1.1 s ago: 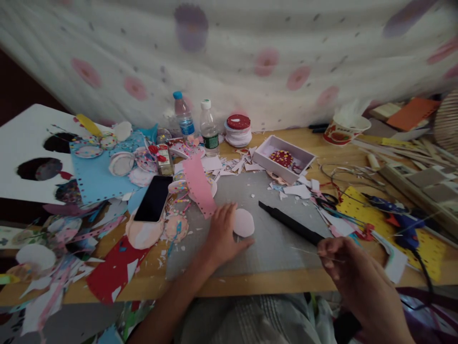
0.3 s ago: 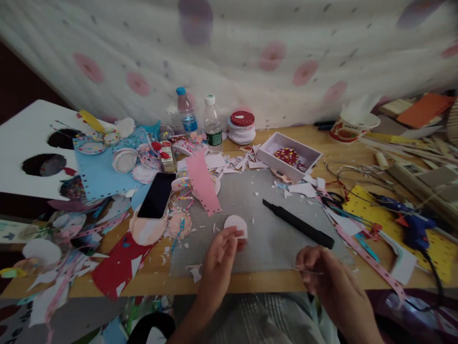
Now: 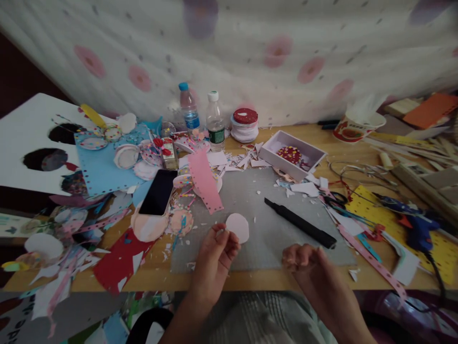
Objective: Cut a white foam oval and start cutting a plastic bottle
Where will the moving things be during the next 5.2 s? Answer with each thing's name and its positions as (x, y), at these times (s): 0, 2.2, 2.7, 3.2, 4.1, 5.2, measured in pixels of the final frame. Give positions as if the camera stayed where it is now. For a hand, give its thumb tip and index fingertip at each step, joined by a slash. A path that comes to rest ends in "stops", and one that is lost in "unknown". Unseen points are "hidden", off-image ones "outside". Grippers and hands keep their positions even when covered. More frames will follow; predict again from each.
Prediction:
clear plastic bottle with green label: (215, 123) (215, 123) (193, 93) (184, 251) (233, 227) (236, 224)
left hand: (230, 232)/(226, 228) (220, 122)/(205, 106) (199, 94)/(177, 75) (194, 251)/(175, 224) (237, 296)/(217, 219) (227, 243)/(235, 214)
right hand: (317, 247)/(304, 267) (288, 242)/(286, 265) (267, 202)/(248, 201) (274, 202)/(262, 212) (313, 214)/(326, 239) (287, 209)/(297, 226)

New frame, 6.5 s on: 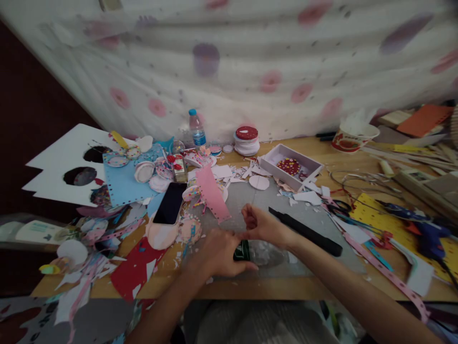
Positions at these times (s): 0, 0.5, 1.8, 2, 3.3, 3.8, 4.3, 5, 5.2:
clear plastic bottle with green label: (247, 252) (247, 250) (249, 244) (250, 241) (251, 238) stops
thin metal wire: hidden (258, 204) hidden hidden hidden hidden (264, 260) (266, 265) (261, 263)
left hand: (258, 270)/(243, 241) (259, 270)/(243, 241) (255, 255)/(247, 234) (256, 255)/(247, 234) (250, 241)/(247, 235) (260, 250)/(246, 233) stops
right hand: (237, 239)/(246, 219) (243, 236)/(253, 220) (251, 197)/(261, 219) (257, 199)/(266, 222) unknown

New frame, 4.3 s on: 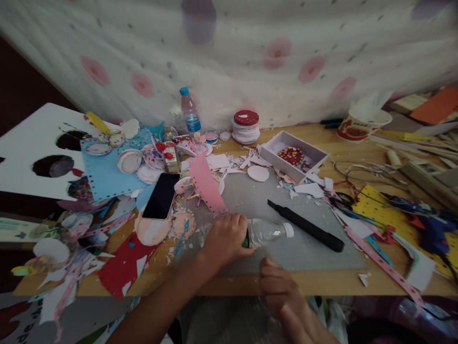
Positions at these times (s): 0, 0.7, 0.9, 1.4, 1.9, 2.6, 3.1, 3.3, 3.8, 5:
clear plastic bottle with green label: (248, 233) (247, 231) (247, 230) (246, 229) (246, 247) (245, 251) (230, 249) (232, 255) (243, 292) (236, 276)
thin metal wire: (263, 262) (265, 268) (259, 265) (258, 254) (271, 259) (278, 270) (251, 266) (252, 278) (270, 316) (258, 287)
left hand: (254, 248)/(243, 226) (256, 247)/(242, 226) (256, 247)/(243, 225) (255, 244)/(242, 225) (267, 255)/(252, 248) (258, 274)/(247, 254) (244, 265)/(235, 246) (248, 276)/(237, 253) (262, 322)/(250, 287) (225, 284)/(242, 263)
right hand: (283, 299)/(284, 317) (290, 339)/(280, 331) (284, 310)/(283, 321) (273, 257)/(279, 289) (303, 230)/(319, 270) (328, 228)/(337, 263) (256, 271)/(253, 277) (252, 284)/(265, 296) (276, 334)/(325, 339) (261, 282)/(286, 294)

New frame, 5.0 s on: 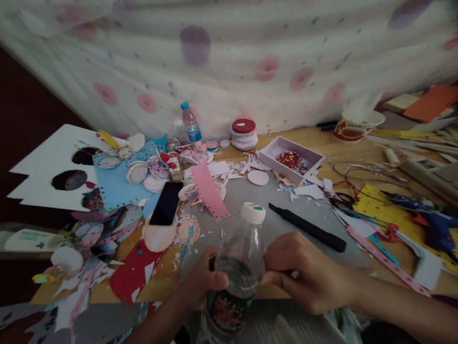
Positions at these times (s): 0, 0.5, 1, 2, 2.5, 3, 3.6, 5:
clear plastic bottle with green label: (238, 274) (250, 292) (263, 313) (235, 245) (235, 245) (234, 245) (235, 239) (240, 238)
right hand: (260, 279)/(285, 290) (269, 280)/(274, 282) (261, 279)/(275, 274) (258, 238)/(250, 215) (255, 249)/(241, 238) (261, 245)/(244, 243) (257, 243)/(247, 239) (270, 240)/(263, 236)

